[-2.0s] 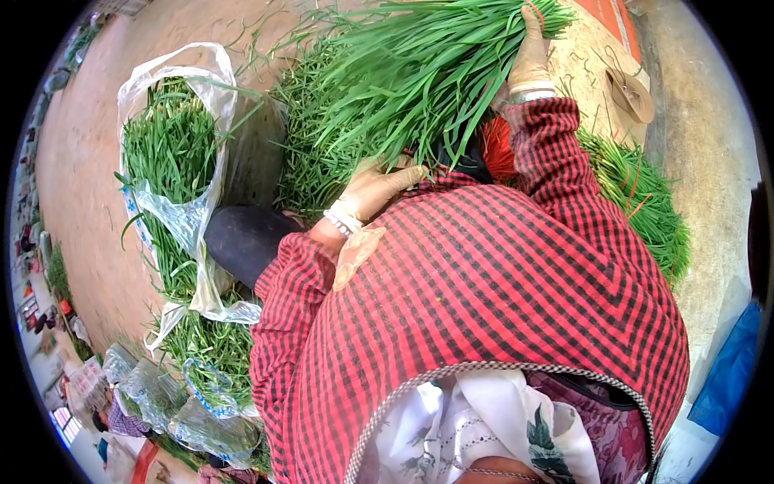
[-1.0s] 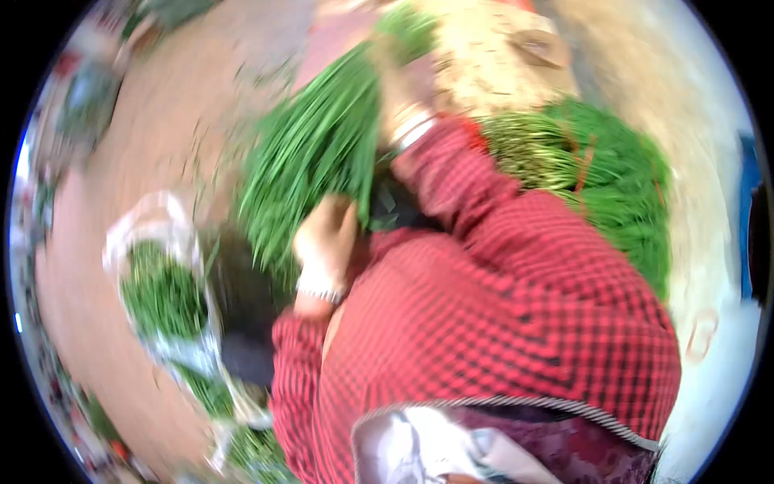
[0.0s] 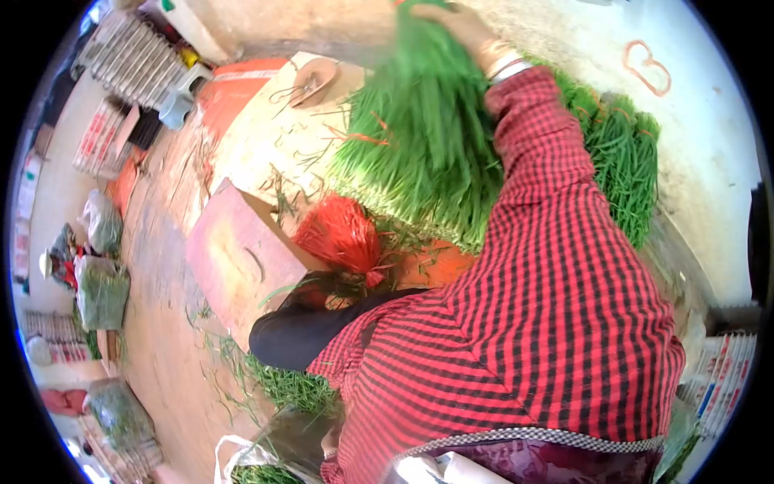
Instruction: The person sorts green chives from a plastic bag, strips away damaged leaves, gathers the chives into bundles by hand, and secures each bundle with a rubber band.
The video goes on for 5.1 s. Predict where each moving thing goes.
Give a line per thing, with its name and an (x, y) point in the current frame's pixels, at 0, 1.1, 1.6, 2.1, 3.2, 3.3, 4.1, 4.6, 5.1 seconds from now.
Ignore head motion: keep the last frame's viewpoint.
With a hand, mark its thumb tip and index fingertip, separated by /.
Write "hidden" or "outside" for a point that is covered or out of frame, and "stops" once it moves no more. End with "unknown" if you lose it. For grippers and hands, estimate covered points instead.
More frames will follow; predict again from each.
chive bundle tied with a red band: (433, 106) (440, 79) (440, 79) (440, 79) hidden hidden hidden hidden hidden
left hand: (329, 413)/(333, 414) (338, 432)/(339, 430) (342, 437)/(343, 434) (339, 433)/(338, 429) outside outside outside outside outside
right hand: (420, 11)/(418, 12) (284, 184)/(280, 171) (344, 231)/(347, 222) (292, 178)/(292, 184) outside outside outside outside outside

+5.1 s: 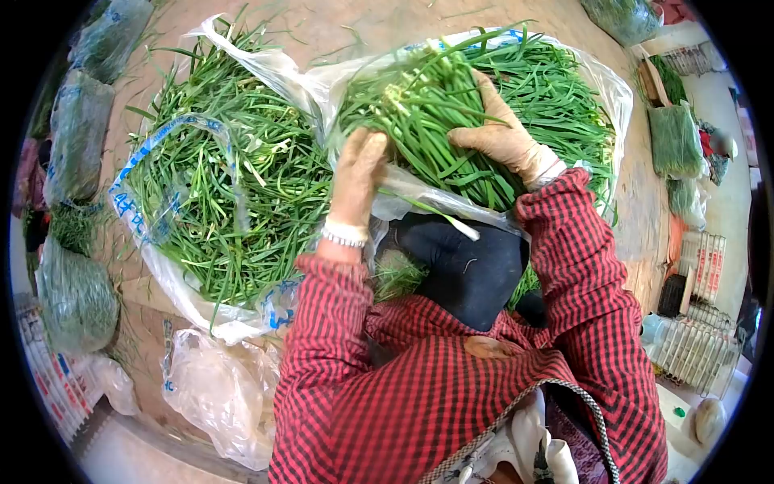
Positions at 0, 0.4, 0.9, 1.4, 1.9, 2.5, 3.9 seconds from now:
untied bunch of green chives: (438, 127) (441, 139) (452, 143) (510, 124) (669, 240) (627, 260) (538, 254)
left hand: (374, 139)/(373, 127) (397, 128)/(396, 111) (395, 127)/(400, 102) (535, 156)/(466, 67) (451, 142)/(438, 102) (645, 318)/(658, 278) (584, 286)/(589, 284)
right hand: (451, 132)/(456, 73) (424, 110)/(427, 94) (450, 121)/(455, 89) (497, 145)/(485, 107) (732, 282)/(730, 249) (685, 268)/(681, 237) (556, 275)/(562, 268)

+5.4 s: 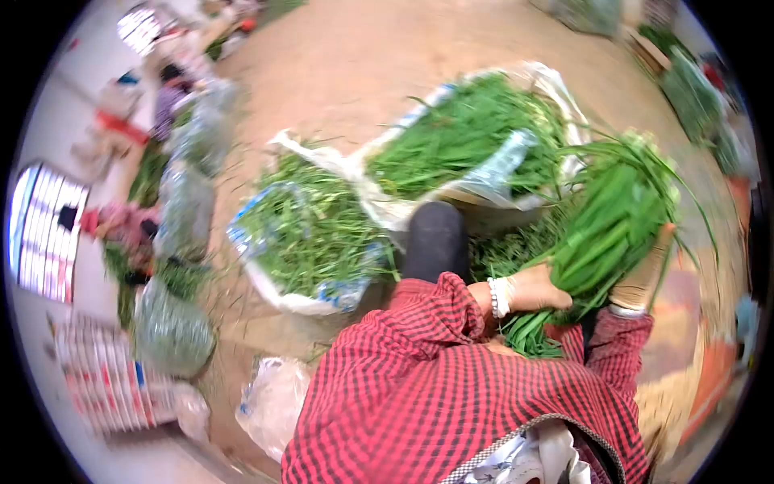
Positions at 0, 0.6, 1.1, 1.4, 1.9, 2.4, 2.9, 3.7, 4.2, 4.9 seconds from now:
untied bunch of green chives: (599, 236) (483, 291) (461, 268) (471, 270) (480, 274) (489, 284) (490, 285) (498, 277) (494, 281) (496, 312)
left hand: (567, 303)/(575, 277) (448, 357)/(462, 331) (443, 334)/(459, 322) (455, 339)/(463, 318) (452, 344)/(464, 317) (454, 351)/(462, 323) (447, 353)/(456, 328) (461, 346)/(469, 310) (454, 350)/(463, 327) (460, 357)/(480, 322)
right hand: (666, 226)/(644, 204) (579, 217)/(572, 219) (571, 267)/(578, 235) (532, 268)/(524, 258) (593, 239)/(601, 228) (581, 246)/(580, 238) (565, 257)/(564, 243) (592, 234)/(589, 233) (565, 262)/(561, 255) (532, 294)/(529, 285)

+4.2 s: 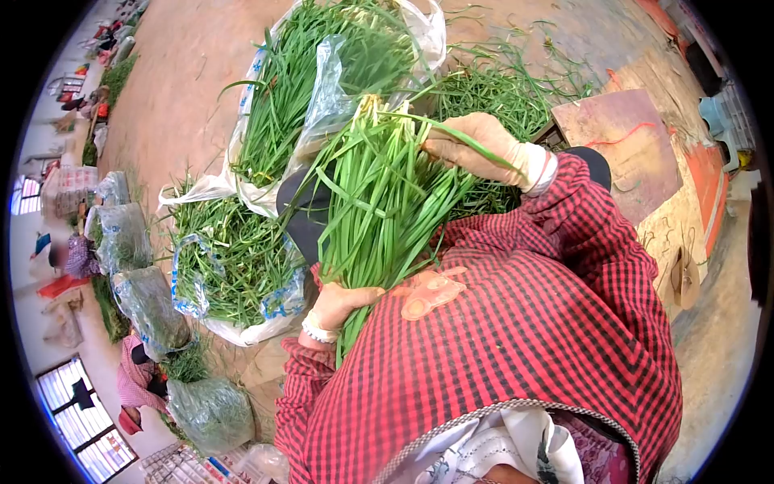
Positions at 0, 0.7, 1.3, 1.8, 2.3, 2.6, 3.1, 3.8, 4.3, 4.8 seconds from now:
untied bunch of green chives: (379, 208) (397, 237) (397, 221) (399, 215) (392, 206) (391, 208) (399, 217) (404, 242) (412, 200) (378, 194)
left hand: (378, 295)/(377, 267) (384, 301)/(390, 254) (388, 301)/(389, 265) (381, 299)/(374, 263) (380, 292)/(376, 258) (378, 292)/(376, 256) (370, 284)/(373, 250) (373, 284)/(375, 237) (349, 260)/(369, 204) (328, 254)/(334, 205)
right hand: (429, 149)/(427, 143) (409, 203)/(400, 197) (492, 87)/(492, 84) (489, 93)/(490, 84) (470, 125)/(468, 120) (493, 103)/(499, 94) (481, 122)/(482, 114) (411, 179)/(413, 183) (518, 69)/(510, 98) (448, 129)/(456, 108)

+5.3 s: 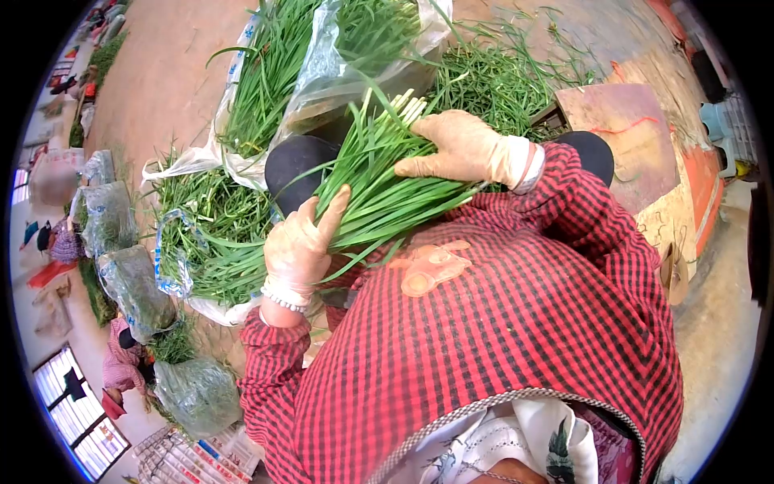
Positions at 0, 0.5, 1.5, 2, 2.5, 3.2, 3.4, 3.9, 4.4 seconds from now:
untied bunch of green chives: (381, 191) (383, 208) (405, 222) (409, 191) (335, 152) (361, 145) (372, 96) (540, 84) (531, 104)
left hand: (314, 238)/(344, 189) (320, 244)/(344, 200) (337, 248)/(369, 209) (355, 244)/(354, 198) (342, 231)/(335, 215) (365, 240)/(355, 209) (386, 196)/(354, 144) (535, 169)/(507, 82) (473, 23)/(467, 32)
right hand: (406, 168)/(421, 142) (482, 147)/(487, 153) (389, 173)/(392, 160) (465, 112)/(455, 133) (522, 97)/(520, 81) (497, 106)/(498, 88) (496, 127)/(456, 93) (556, 67)/(508, 64) (552, 128)/(504, 83)

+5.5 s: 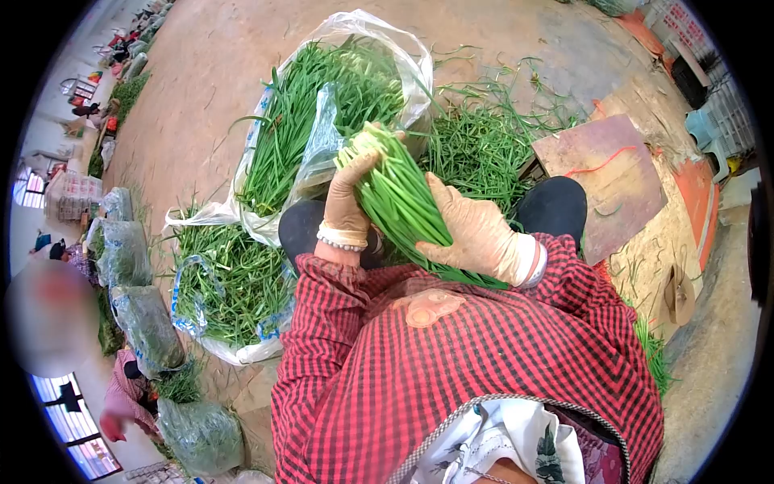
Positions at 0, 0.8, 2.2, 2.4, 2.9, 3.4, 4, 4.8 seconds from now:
untied bunch of green chives: (409, 208) (430, 240) (301, 185) (303, 193) (425, 159) (531, 174) (580, 192) (579, 207)
left hand: (368, 152)/(380, 127) (411, 174)/(419, 121) (165, 180)/(161, 143) (174, 173)/(168, 141) (334, 49)/(365, 12) (364, 104)/(370, 89) (535, 127)/(527, 121) (410, 177)/(401, 164)
right hand: (423, 245)/(440, 172) (425, 145)/(423, 133) (483, 188)/(484, 180) (484, 123)/(479, 107) (400, 174)/(400, 91) (617, 102)/(592, 83) (660, 149)/(631, 106) (673, 171)/(650, 129)

